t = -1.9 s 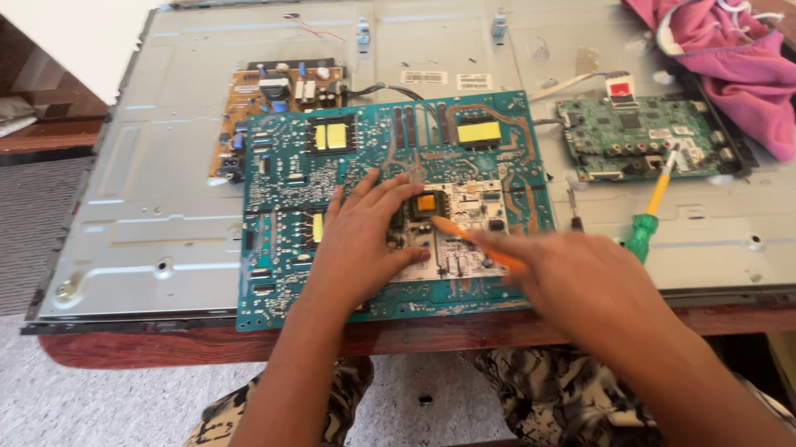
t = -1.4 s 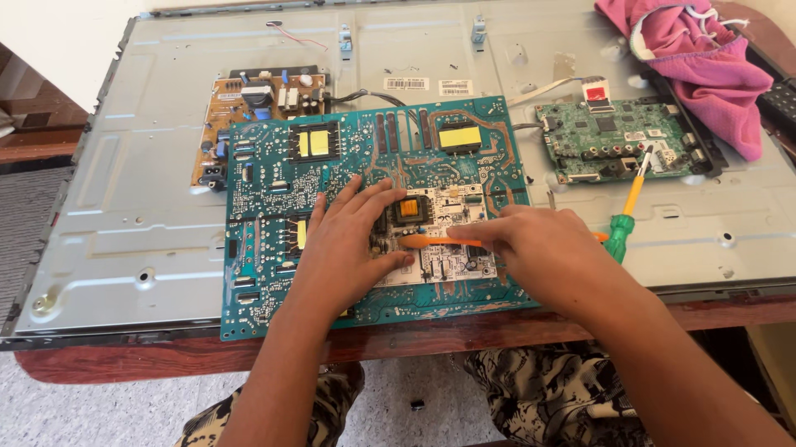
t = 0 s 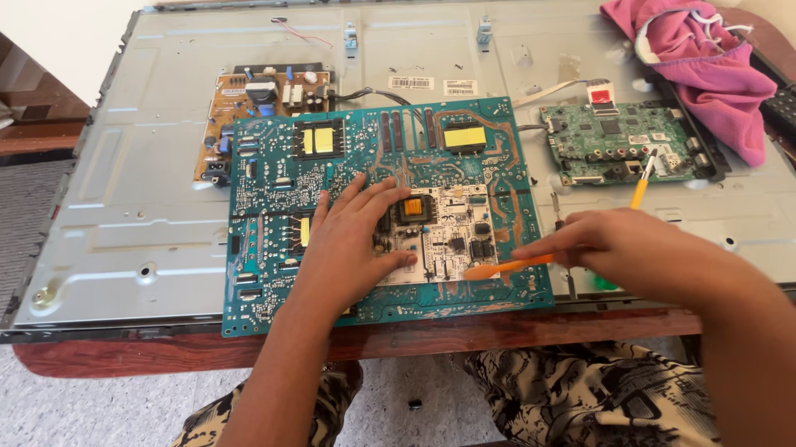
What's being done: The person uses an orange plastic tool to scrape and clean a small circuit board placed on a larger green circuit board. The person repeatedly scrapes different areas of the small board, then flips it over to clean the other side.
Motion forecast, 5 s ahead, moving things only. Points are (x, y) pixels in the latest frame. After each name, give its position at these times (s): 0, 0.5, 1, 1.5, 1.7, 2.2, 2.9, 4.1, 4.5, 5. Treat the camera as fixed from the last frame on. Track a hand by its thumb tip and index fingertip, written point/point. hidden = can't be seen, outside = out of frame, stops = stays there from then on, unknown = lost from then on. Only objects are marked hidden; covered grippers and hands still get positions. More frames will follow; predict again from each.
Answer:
orange toothbrush: (553, 257) (559, 233) (538, 224) (464, 234) (452, 219) (425, 227) (423, 228) (302, 239) (310, 245) (304, 260)
left hand: (413, 262)/(405, 190) (412, 262)/(406, 190) (410, 263)/(404, 190) (413, 269)/(405, 196) (414, 270)/(407, 199) (422, 269)/(366, 181) (404, 232)/(386, 171) (308, 237)/(317, 222) (314, 242)/(321, 230) (301, 264)/(312, 249)
right hand: (556, 266)/(523, 256) (572, 238)/(527, 226) (533, 229)/(516, 206) (479, 239)/(461, 207) (470, 233)/(451, 201) (431, 244)/(415, 210) (424, 239)/(430, 178) (457, 259)/(441, 209) stops

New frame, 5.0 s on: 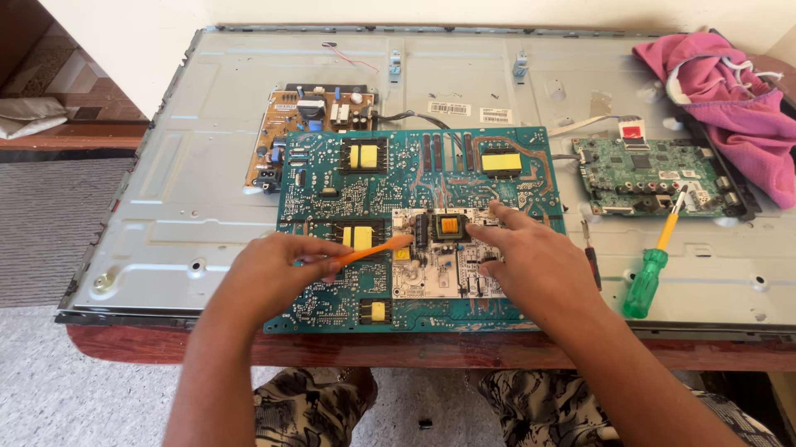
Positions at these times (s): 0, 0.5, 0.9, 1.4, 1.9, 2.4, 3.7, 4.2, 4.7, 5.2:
orange toothbrush: (336, 262) (337, 265) (339, 259) (358, 246) (368, 246) (359, 246) (370, 286) (374, 281) (367, 268) (355, 259)
left hand: (334, 265)/(344, 252) (339, 267)/(343, 255) (339, 261)/(346, 251) (358, 242)/(372, 222) (373, 246)/(379, 225) (361, 246)/(369, 226) (378, 292)/(389, 279) (383, 289)/(392, 275) (375, 276)/(387, 264) (366, 265)/(375, 255)

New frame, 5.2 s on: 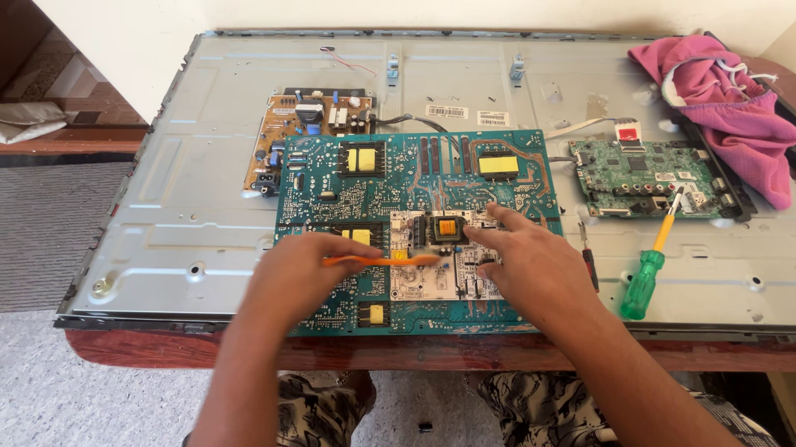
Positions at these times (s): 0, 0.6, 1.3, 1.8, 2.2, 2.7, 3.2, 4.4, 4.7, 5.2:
orange toothbrush: (353, 261) (346, 261) (372, 290) (379, 293) (390, 269) (379, 261) (380, 261) (427, 270) (427, 273) (414, 269)
left hand: (364, 267)/(373, 256) (349, 271)/(357, 259) (378, 298)/(390, 285) (383, 300)/(399, 284) (397, 273)/(409, 256) (381, 265)/(390, 253) (381, 264)/(390, 252) (408, 323)/(417, 246) (412, 337)/(411, 255) (411, 314)/(401, 238)

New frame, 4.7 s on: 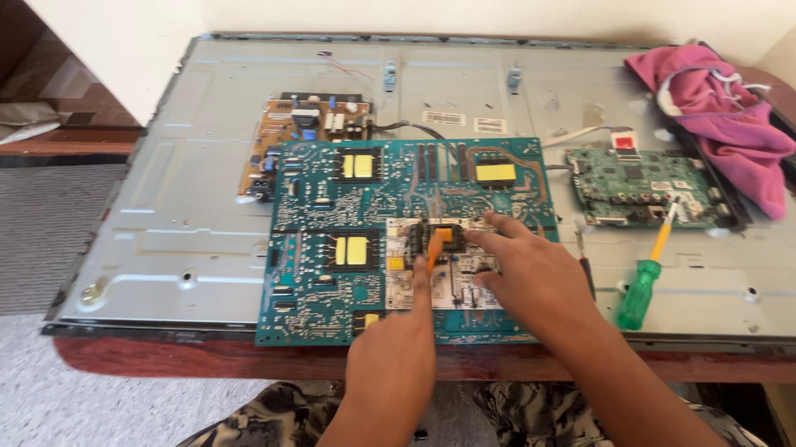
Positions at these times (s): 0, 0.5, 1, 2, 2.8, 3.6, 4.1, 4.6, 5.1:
orange toothbrush: (425, 279) (413, 275) (418, 274) (407, 248) (525, 257) (527, 229) (521, 232) (527, 218) (592, 175)
small white and green circuit board: (444, 264) (444, 264) (444, 264) (444, 264) (444, 264) (444, 264) (452, 265) (458, 270) (480, 233)
left hand: (410, 343)/(410, 261) (410, 320)/(400, 244) (418, 322)/(404, 251) (420, 243)/(415, 220) (441, 295)/(399, 207) (400, 254)/(372, 243) (401, 262)/(371, 234) (411, 260)/(381, 240) (390, 236)/(392, 218)
right hand: (478, 283)/(468, 231) (477, 286)/(467, 234) (476, 284)/(466, 234) (458, 267)/(457, 226) (547, 260)/(532, 249) (511, 241)/(533, 250) (502, 249)/(524, 229) (514, 243)/(524, 233) (560, 229)/(563, 213)

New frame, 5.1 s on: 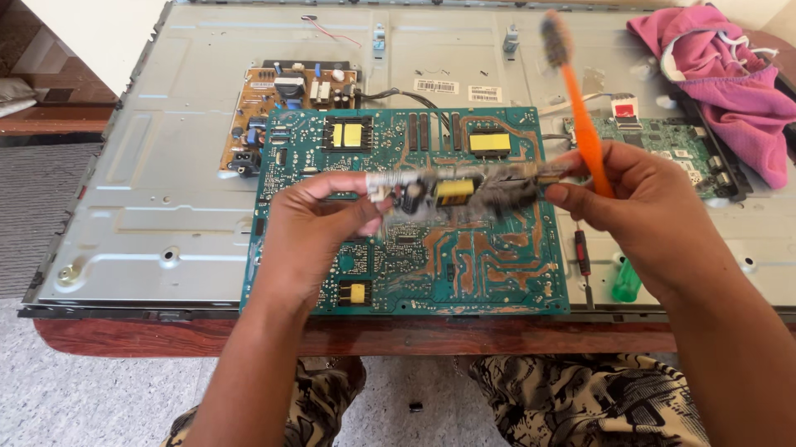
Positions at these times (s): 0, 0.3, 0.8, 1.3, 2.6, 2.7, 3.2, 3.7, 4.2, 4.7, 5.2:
orange toothbrush: (587, 137) (562, 174) (523, 243) (547, 191) (518, 229) (512, 229) (537, 229) (537, 207) (497, 251) (471, 261) (472, 233)
small white and green circuit board: (466, 190) (449, 201) (450, 236) (452, 238) (449, 260) (451, 259) (448, 259) (449, 249) stops
left hand: (376, 206)/(378, 187) (374, 224)/(382, 207) (369, 263)/(391, 261) (391, 243)/(367, 206) (403, 283)/(380, 191) (406, 300)/(372, 186) (400, 313)/(382, 190) (408, 308)/(372, 189) (393, 313)/(374, 185) (388, 312)/(380, 188) (390, 311)/(377, 191)
right hand: (553, 195)/(556, 179) (532, 211)/(535, 199) (525, 284)/(543, 258) (523, 222)/(538, 215) (519, 244)/(489, 220) (515, 242)/(488, 219) (529, 237)/(522, 220) (531, 210)/(521, 191) (493, 260)/(471, 242) (471, 264)/(452, 249) (469, 239)/(455, 226)

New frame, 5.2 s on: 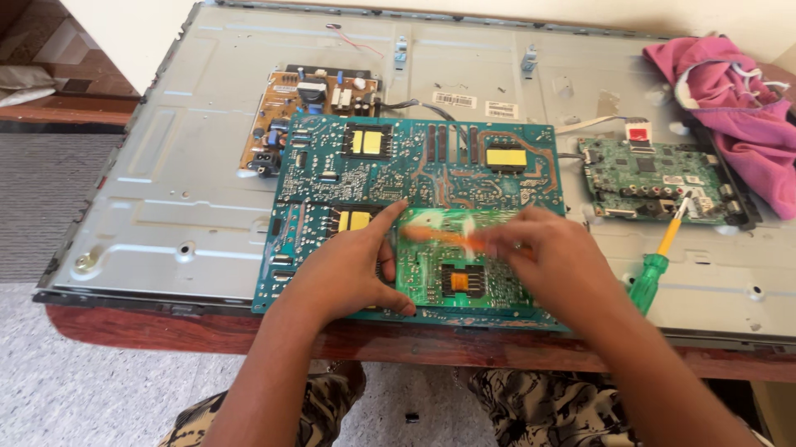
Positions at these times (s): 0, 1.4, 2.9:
orange toothbrush: (491, 246) (504, 250) (525, 279)
right hand: (488, 252)/(474, 238) (500, 253)/(489, 240) (526, 284)/(517, 271)

